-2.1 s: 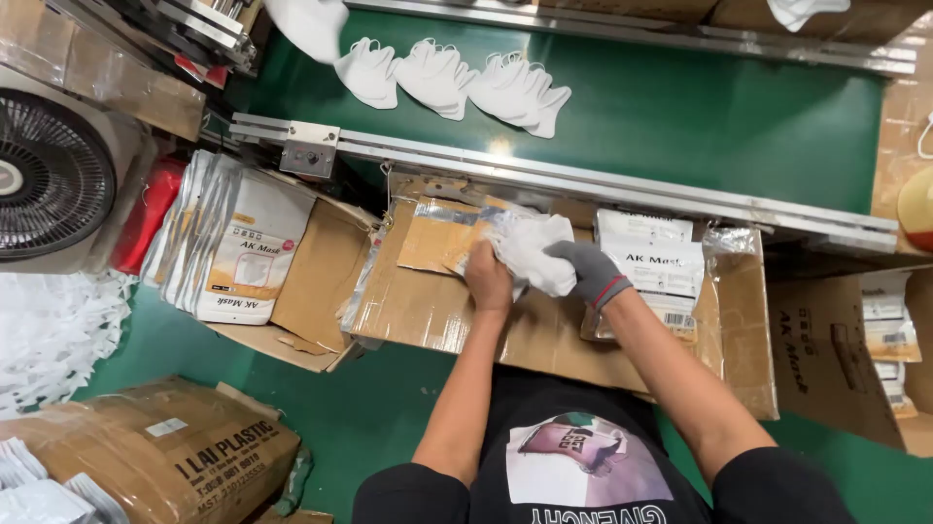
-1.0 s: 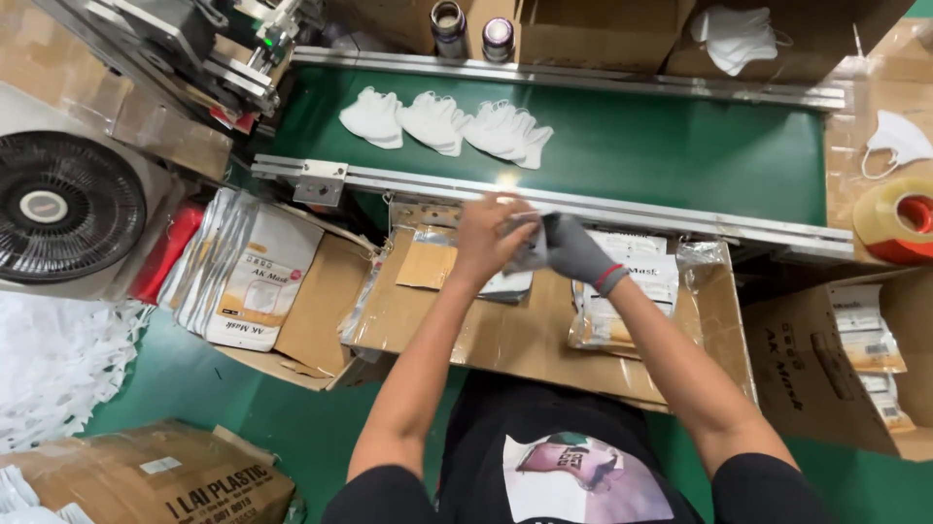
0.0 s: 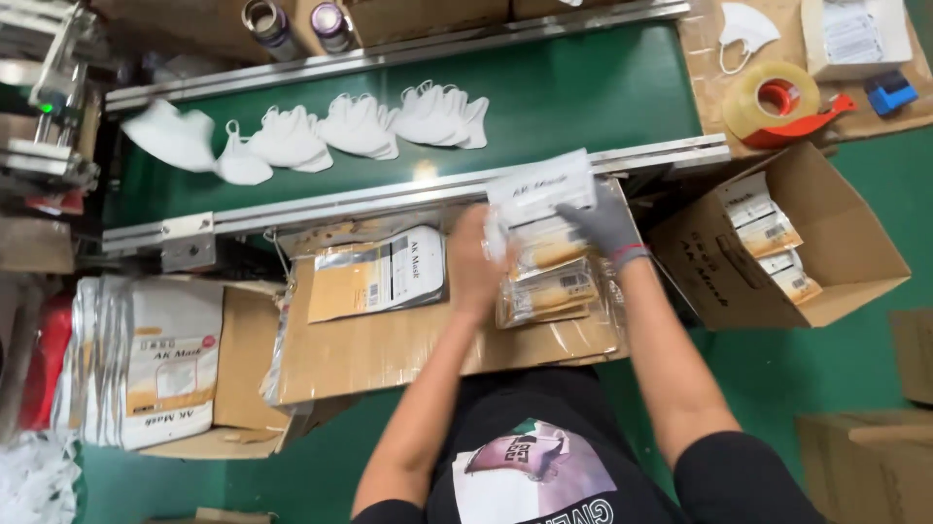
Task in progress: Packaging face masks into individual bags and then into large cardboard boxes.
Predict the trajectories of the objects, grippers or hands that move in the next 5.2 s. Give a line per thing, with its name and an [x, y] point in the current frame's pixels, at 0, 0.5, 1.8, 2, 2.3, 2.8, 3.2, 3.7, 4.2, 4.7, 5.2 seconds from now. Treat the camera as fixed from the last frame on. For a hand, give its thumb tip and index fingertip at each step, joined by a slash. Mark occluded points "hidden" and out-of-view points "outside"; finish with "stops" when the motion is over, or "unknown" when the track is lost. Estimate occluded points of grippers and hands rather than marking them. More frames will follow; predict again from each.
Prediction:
AK Mask pouch: [544, 213] [487, 231] hidden hidden hidden hidden hidden hidden hidden hidden hidden
bunch of filled AK Mask pouches: [548, 288] [527, 251] [747, 224] [740, 242] [740, 239] [746, 241] [747, 242] [780, 219] stops
printed paper slip: hidden hidden hidden hidden hidden hidden [850, 21] [792, 221] [773, 228] [771, 222] [770, 208]
printed paper slip: hidden hidden hidden hidden hidden hidden hidden hidden hidden [787, 214] [865, 22]
left hand: [520, 241]/[487, 206] [515, 294]/[477, 242] [714, 238]/[716, 192] [696, 261]/[699, 211] [817, 181]/[807, 176] [833, 58]/[833, 52] [859, 18]/[842, 28] [761, 192]/[784, 162] [786, 208]/[793, 199] [812, 180]/[804, 176] [867, 6]/outside
right hand: [567, 199]/[569, 180] [553, 210]/[550, 232] [739, 247]/[750, 212] [726, 266]/[738, 230] [723, 266]/[736, 231] [737, 270]/[752, 229] [743, 267]/[757, 229] [820, 263]/[824, 254] [774, 244]/[803, 239] [796, 243]/[810, 240] [814, 242]/[826, 231]

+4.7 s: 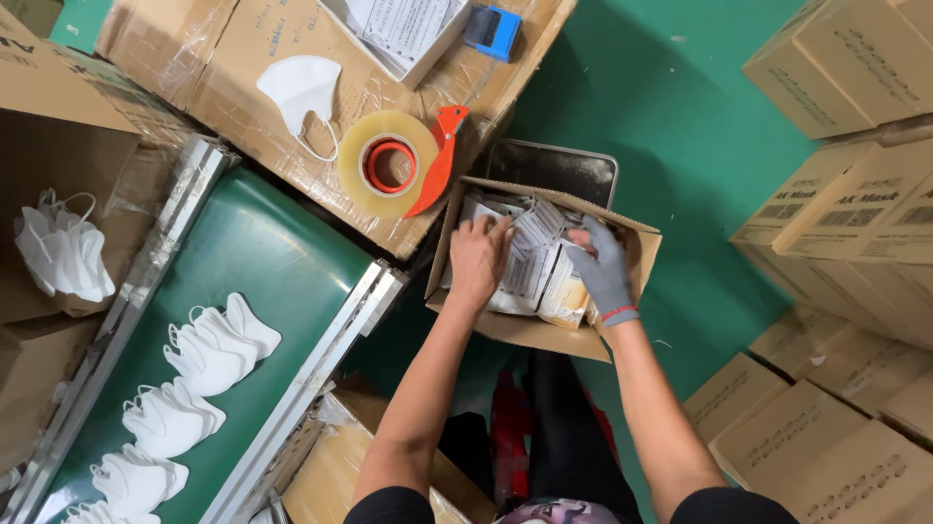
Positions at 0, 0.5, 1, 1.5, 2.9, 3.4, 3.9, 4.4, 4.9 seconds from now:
printed paper slip: [541, 224] outside [409, 29] hidden hidden hidden hidden hidden hidden
open AK Mask cardboard box: [542, 269] [542, 269] [551, 287] [558, 265] [532, 257] stops
stack of white masks: [222, 345] [222, 345] [222, 345] [222, 345] [245, 311] [270, 323] [269, 332] [243, 425] [216, 451]
left hand: [514, 230]/[508, 222] outside/[353, 4] [475, 284]/[449, 259] [527, 301]/[510, 264] [296, 386]/[261, 377] [238, 379]/[233, 379] [212, 434]/[192, 451] [240, 469]/[200, 471] [223, 502]/[138, 521]
right hand: [570, 249]/[584, 217] [574, 265]/[578, 236] [561, 295]/[564, 273] [530, 269]/[511, 246] [225, 332]/[231, 295] [263, 336]/[256, 303] [246, 355]/[233, 327] [237, 449]/[193, 419] [227, 458]/[191, 438]

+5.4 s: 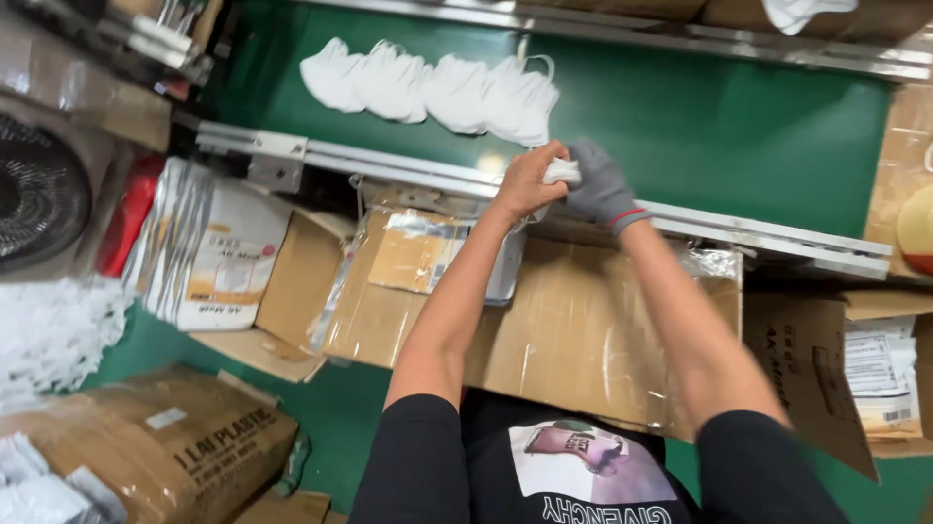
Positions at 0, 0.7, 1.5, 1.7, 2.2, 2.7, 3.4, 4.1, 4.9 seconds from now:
stack of white masks: [558, 175] [592, 233] [544, 273] [551, 257] hidden hidden hidden hidden hidden
AK Mask pouch: [440, 255] [447, 263] [485, 286] [489, 287] [572, 255] [548, 331] [536, 322] [671, 292] [603, 300]
left hand: [564, 183]/[562, 158] [511, 256]/[508, 257] [512, 277]/[509, 269] [540, 284]/[541, 280] [563, 292]/[572, 261] [546, 271]/[543, 263] [505, 245]/[503, 251] [452, 259]/[438, 257] [439, 253]/[438, 253]
right hand: [562, 178]/[573, 125] [606, 239]/[611, 220] [556, 290]/[559, 269] [558, 279]/[581, 265] [564, 271]/[569, 245] [596, 306]/[603, 301] [612, 363]/[605, 356] [690, 276]/[721, 260] [464, 292]/[473, 252]

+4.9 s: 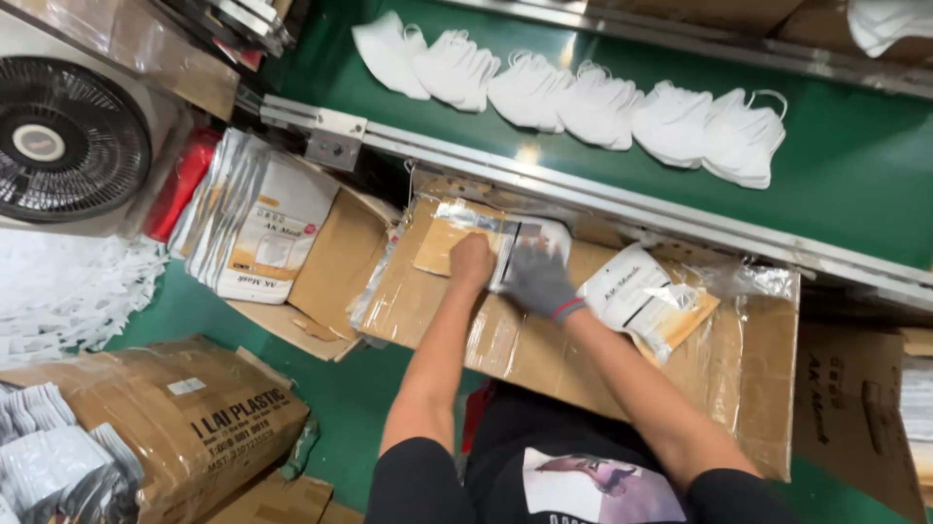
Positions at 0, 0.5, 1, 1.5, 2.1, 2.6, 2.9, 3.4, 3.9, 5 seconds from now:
stack of white masks: [742, 140] [742, 140] [855, 46] [874, 47] [807, 71] [671, 98] [659, 114] [655, 186] [630, 202] hidden
AK Mask pouch: [493, 245] [493, 245] [493, 245] [493, 245] [493, 245] [493, 245] [493, 245] [489, 251] [479, 242] [554, 188]
left hand: [478, 245]/[476, 245] [560, 174]/[557, 175] [657, 160]/[650, 159] [613, 119]/[611, 119] [646, 136]/[635, 129] [610, 154]/[602, 132] [615, 172]/[595, 116] [512, 263]/[510, 261] [500, 242]/[496, 241] [558, 238]/[568, 224]
right hand: [503, 285]/[516, 246] [695, 181]/[690, 202] [757, 112]/[767, 107] [755, 121]/[777, 104] [719, 120]/[765, 88] [647, 159]/[687, 105] [612, 177]/[627, 129] [650, 202]/[671, 182] [630, 220]/[643, 208] [572, 225]/[581, 218]

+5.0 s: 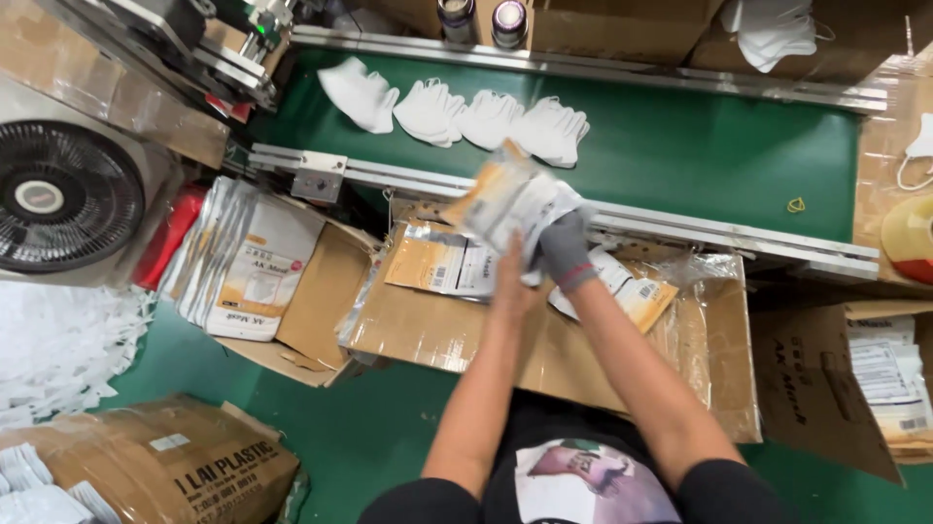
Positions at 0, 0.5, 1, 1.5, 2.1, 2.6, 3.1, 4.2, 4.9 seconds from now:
AK Mask pouch: [620, 294] [620, 294] [604, 301] [593, 304] [613, 249] stops
AK Mask pouch: [513, 204] [515, 251] [516, 261] [683, 306] [607, 313] stops
stack of white masks: [553, 131] [553, 131] [553, 131] [553, 131] [553, 131] [567, 99] [569, 83] [512, 104] [556, 172]
left hand: [516, 236]/[525, 226] [513, 226]/[511, 214] [489, 217]/[488, 227] [584, 312]/[573, 300] [520, 198]/[518, 191] [511, 132]/[493, 130] [540, 133]/[524, 112] [514, 158]/[480, 129] [483, 280]/[481, 279]
right hand: [535, 240]/[543, 234] [545, 247]/[546, 238] [580, 318]/[577, 315] [713, 310]/[701, 294] [674, 199]/[695, 218] [564, 138]/[572, 132] [570, 123]/[589, 102] [524, 170]/[533, 136] [568, 179]/[576, 171]

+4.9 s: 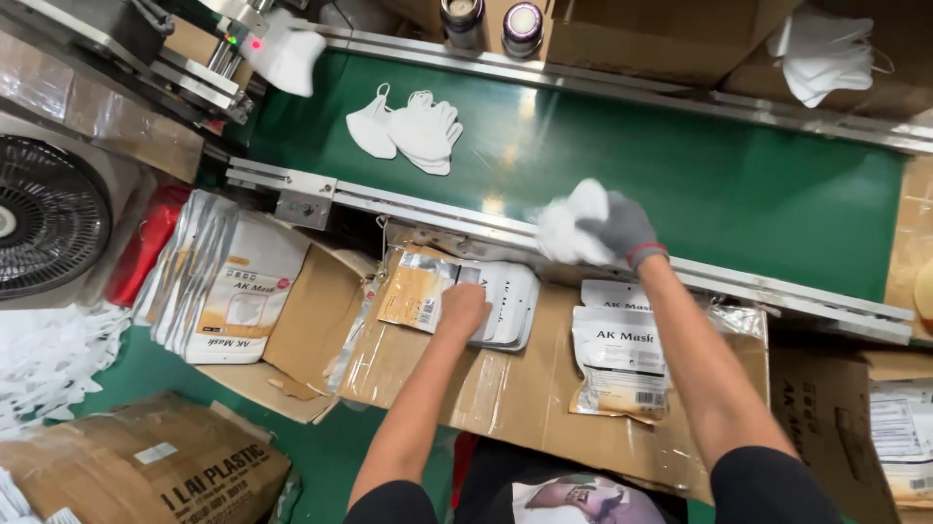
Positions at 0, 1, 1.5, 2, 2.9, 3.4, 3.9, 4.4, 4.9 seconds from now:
stack of white masks: [574, 226] [521, 310] hidden hidden hidden hidden hidden hidden hidden
AK Mask pouch: [452, 297] [480, 287] [536, 255] [543, 326] [645, 329] [630, 304] stops
single white mask: hidden hidden hidden hidden [497, 120] [496, 122] [517, 298] [603, 363] [616, 393]
left hand: [481, 301]/[480, 299] [521, 264]/[519, 260] [528, 290]/[539, 289] [534, 281]/[530, 280] [493, 146]/[489, 155] [514, 141]/[511, 146] [480, 285]/[484, 277] [479, 324]/[487, 319] [599, 377]/[585, 360]
right hand: [584, 207]/[593, 195] [530, 275]/[540, 263] [547, 271]/[543, 253] [547, 295]/[549, 278] [607, 329]/[637, 289] [615, 255]/[638, 222] [781, 319]/[776, 303] [727, 370]/[718, 359] [641, 388]/[652, 372]

